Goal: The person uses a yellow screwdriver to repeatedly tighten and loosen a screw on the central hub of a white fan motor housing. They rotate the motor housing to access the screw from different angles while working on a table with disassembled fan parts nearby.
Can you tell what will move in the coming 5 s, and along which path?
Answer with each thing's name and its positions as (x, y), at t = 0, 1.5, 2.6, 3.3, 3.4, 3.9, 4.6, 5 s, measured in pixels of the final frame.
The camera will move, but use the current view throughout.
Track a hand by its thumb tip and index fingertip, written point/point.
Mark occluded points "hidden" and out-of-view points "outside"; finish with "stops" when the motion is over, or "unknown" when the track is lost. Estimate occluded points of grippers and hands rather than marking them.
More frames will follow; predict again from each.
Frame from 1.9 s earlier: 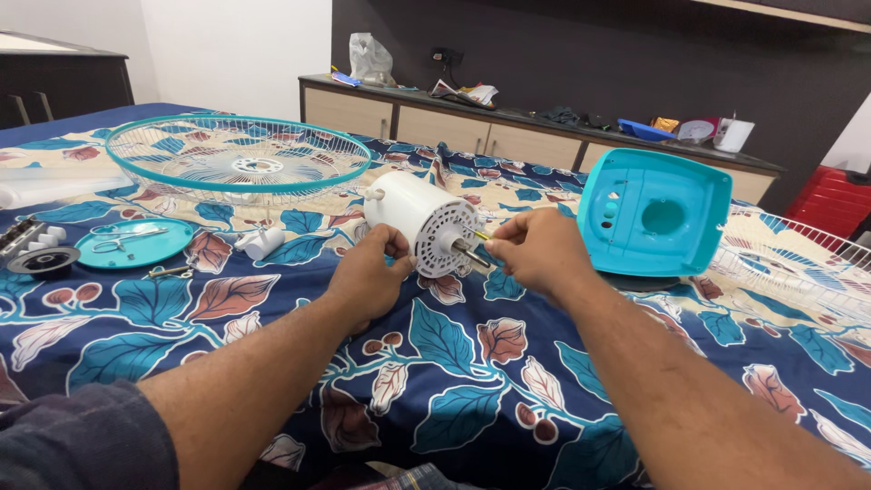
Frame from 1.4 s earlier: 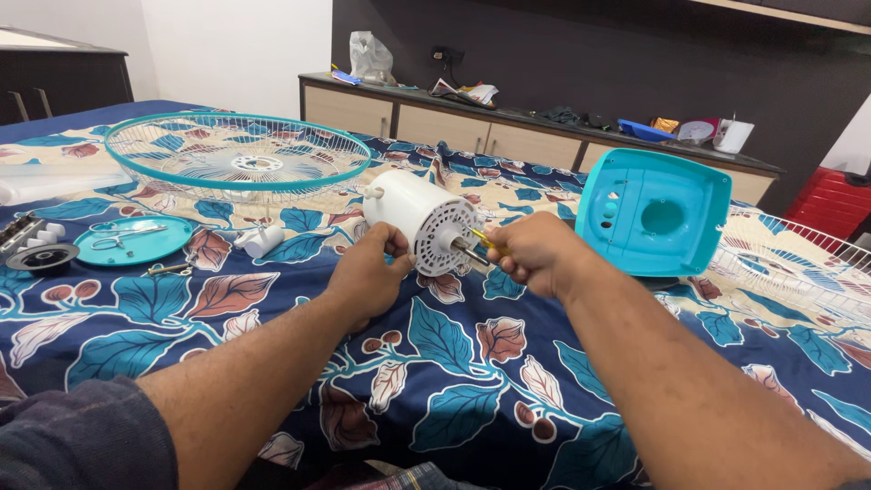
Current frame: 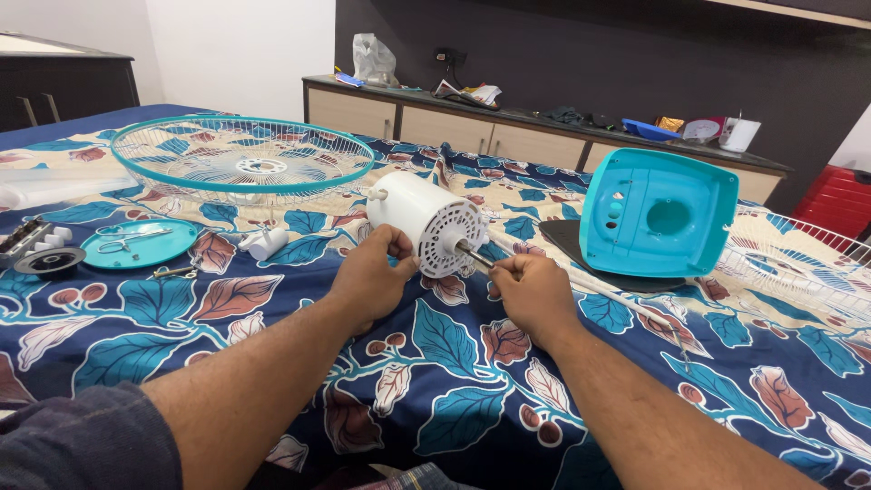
yellow screwdriver: (490, 265) (489, 266) (477, 282) (473, 285) (474, 284) (474, 284) (468, 279) (465, 277)
right hand: (493, 271)/(492, 276) (488, 273)/(497, 272) (471, 289)/(477, 286) (467, 290)/(472, 281) (467, 291)/(473, 281) (467, 291)/(474, 281) (466, 287)/(469, 285) (471, 272)/(468, 289)

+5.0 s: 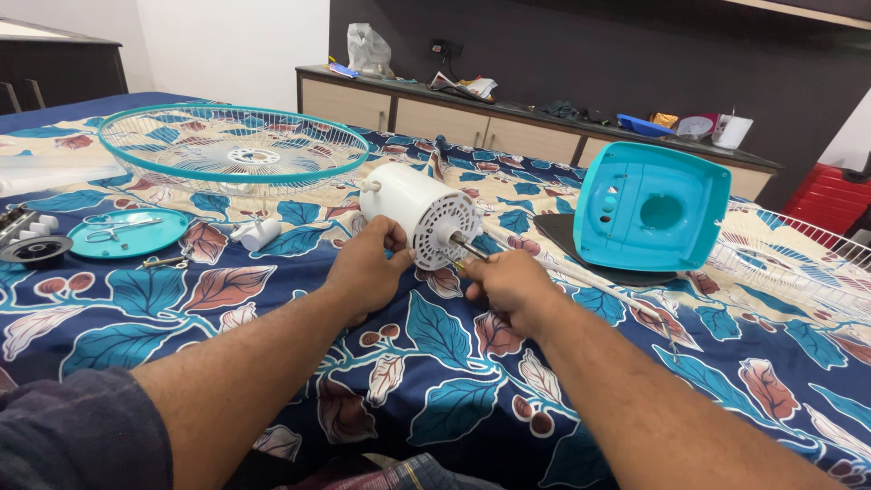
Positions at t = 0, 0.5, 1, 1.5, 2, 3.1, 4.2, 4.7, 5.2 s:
yellow screwdriver: (461, 268) (472, 279) (466, 252) (464, 253) (456, 250) (478, 238) (491, 233) (478, 225) (492, 230)
right hand: (467, 262)/(464, 280) (466, 260)/(458, 275) (461, 260)/(459, 239) (461, 261)/(459, 242) (448, 255)/(453, 247) (484, 232)/(473, 233) (483, 237)/(482, 223) (476, 224)/(474, 228) (493, 225)/(483, 240)

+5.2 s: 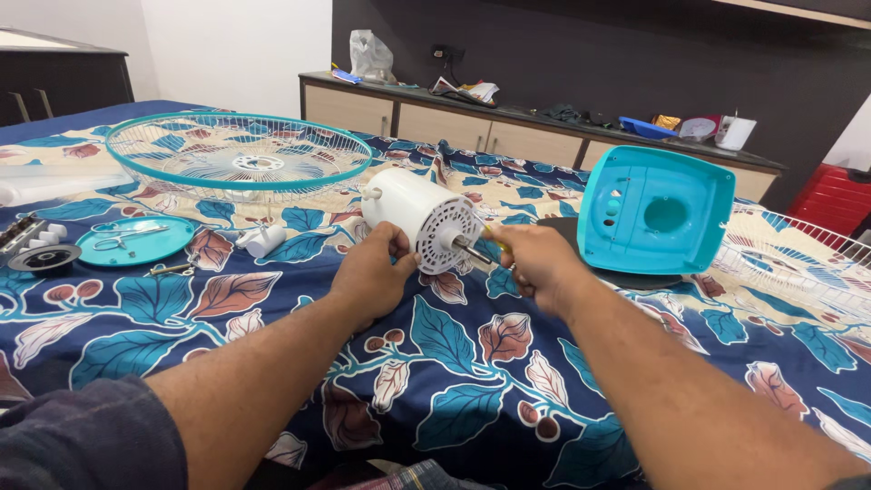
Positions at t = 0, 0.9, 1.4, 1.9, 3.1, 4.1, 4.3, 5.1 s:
yellow screwdriver: (494, 237) (500, 266) (491, 259) (484, 256) (473, 257) (364, 229) (252, 205) (227, 239)
left hand: (416, 260)/(401, 252) (416, 259)/(401, 252) (416, 260)/(401, 253) (416, 261)/(402, 254) (418, 264)/(396, 240) (336, 238)/(344, 229) (231, 223)/(235, 206) (221, 252)/(213, 242)
right hand: (495, 232)/(486, 246) (486, 269)/(487, 254) (488, 259)/(485, 255) (487, 245)/(488, 264) (477, 273)/(473, 249) (461, 284)/(489, 244) (459, 287)/(486, 250) (460, 288)/(488, 253)

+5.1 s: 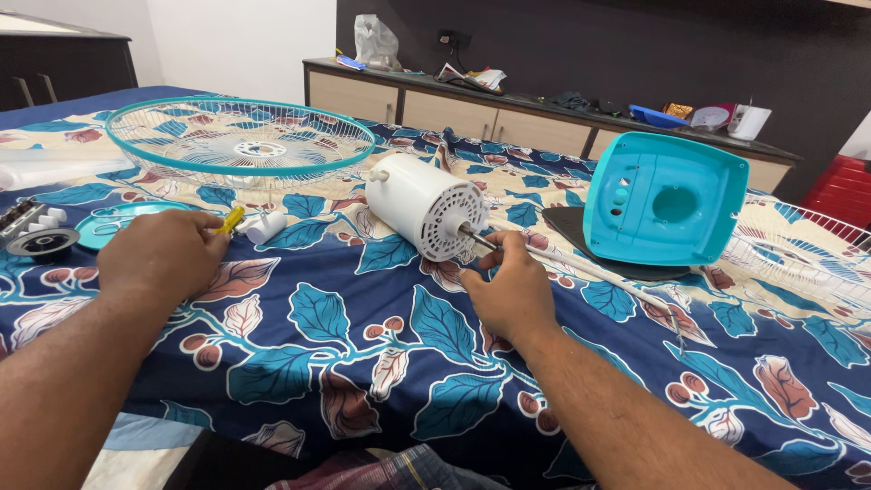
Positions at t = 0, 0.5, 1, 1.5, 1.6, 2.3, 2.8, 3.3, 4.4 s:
white fan motor housing with cord: (425, 206) (426, 205) (409, 205) (413, 207) (412, 208) (382, 197) stops
teal plastic fan base: (666, 200) (666, 200) (666, 200) (666, 200) (666, 200) (666, 200) (666, 200) (666, 200) (685, 197)
left hand: (224, 237)/(217, 227) (254, 214)/(235, 182) (397, 246)/(365, 189) (423, 279)/(428, 216) (425, 274)/(429, 236) (341, 208)/(340, 191) (344, 213)/(328, 198) (340, 211)/(330, 210) (345, 215)/(327, 207)
right hand: (465, 276)/(494, 241) (475, 258)/(487, 256) (439, 277)/(438, 251) (449, 282)/(449, 273) (462, 269)/(466, 261) (498, 274)/(504, 268) (485, 278)/(505, 277) (506, 273)/(512, 262) (598, 241)/(634, 228)

